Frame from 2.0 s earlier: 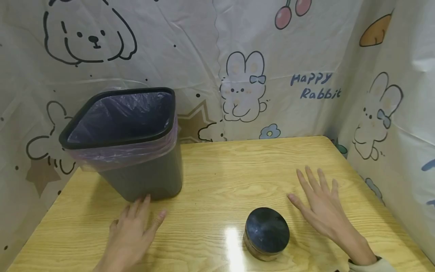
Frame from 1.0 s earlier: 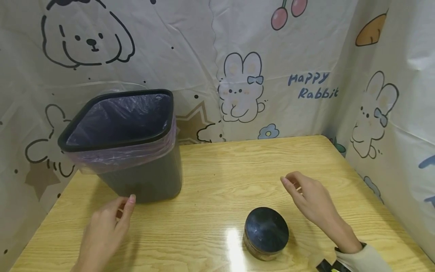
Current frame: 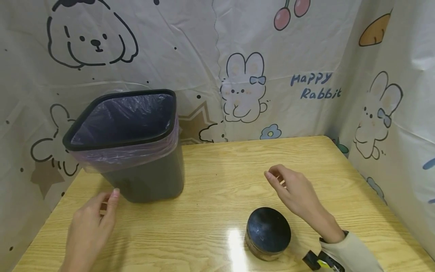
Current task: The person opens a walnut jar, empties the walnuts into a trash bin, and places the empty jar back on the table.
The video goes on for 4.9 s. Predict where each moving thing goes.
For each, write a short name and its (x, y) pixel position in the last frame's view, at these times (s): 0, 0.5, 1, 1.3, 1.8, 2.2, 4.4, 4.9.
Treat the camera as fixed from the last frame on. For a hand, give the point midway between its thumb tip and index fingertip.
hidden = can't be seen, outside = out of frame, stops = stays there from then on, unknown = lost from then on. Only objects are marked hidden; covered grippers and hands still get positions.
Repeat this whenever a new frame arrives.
gray trash bin with purple liner: (130, 147) (130, 147) (130, 147) (130, 147) (130, 147) (130, 147) (149, 146) (166, 146)
left hand: (120, 191) (112, 190) (105, 187) (96, 183) (71, 168) (63, 152) unknown
right hand: (265, 173) (258, 170) (250, 166) (244, 164) (231, 155) (217, 143) (187, 110) (206, 112)

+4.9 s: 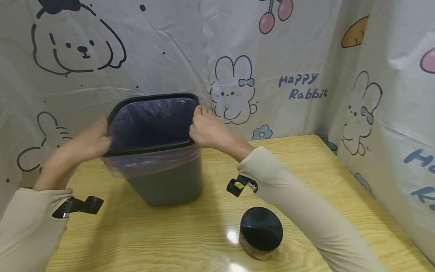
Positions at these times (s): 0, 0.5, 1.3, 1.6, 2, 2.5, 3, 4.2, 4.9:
gray trash bin with purple liner: (156, 150) (176, 148) (203, 144) (211, 142) (213, 140) stops
left hand: (108, 126) (133, 120) (159, 115) (168, 114) (170, 112) (172, 111) (172, 111) (176, 112) (171, 148)
right hand: (195, 114) (214, 112) (242, 108) (249, 106) unknown

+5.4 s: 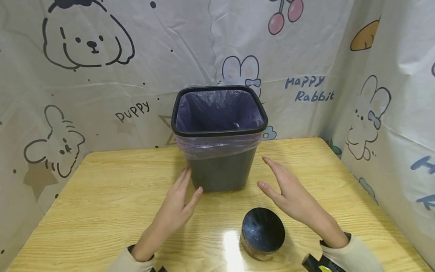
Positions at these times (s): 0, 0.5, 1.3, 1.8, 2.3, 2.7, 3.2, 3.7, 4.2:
clear walnut jar: (262, 239) (262, 239) (262, 239) (258, 236) (244, 231) (235, 229) (234, 228) (234, 228) (238, 231)
round black jar lid: (263, 230) (263, 230) (263, 230) (259, 230) (244, 227) (235, 226) (231, 226) (228, 226) (232, 229)
left hand: (196, 176) (213, 198) (240, 221) (250, 227) (238, 224) (232, 224) (231, 221) (230, 221) (233, 225)
right hand: (259, 168) (258, 189) (273, 227) (259, 234) (244, 230) (235, 229) stops

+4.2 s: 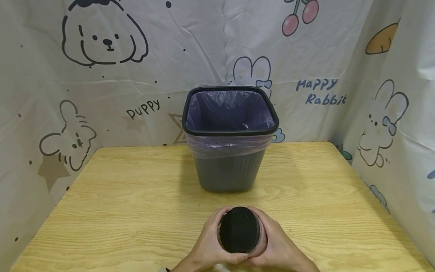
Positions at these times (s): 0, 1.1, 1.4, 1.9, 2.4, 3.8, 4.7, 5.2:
clear walnut jar: (245, 232) (249, 237) stops
round black jar lid: (239, 230) (238, 237) stops
left hand: (240, 226) (243, 234) (243, 234) (244, 234) (244, 236) (247, 239) unknown

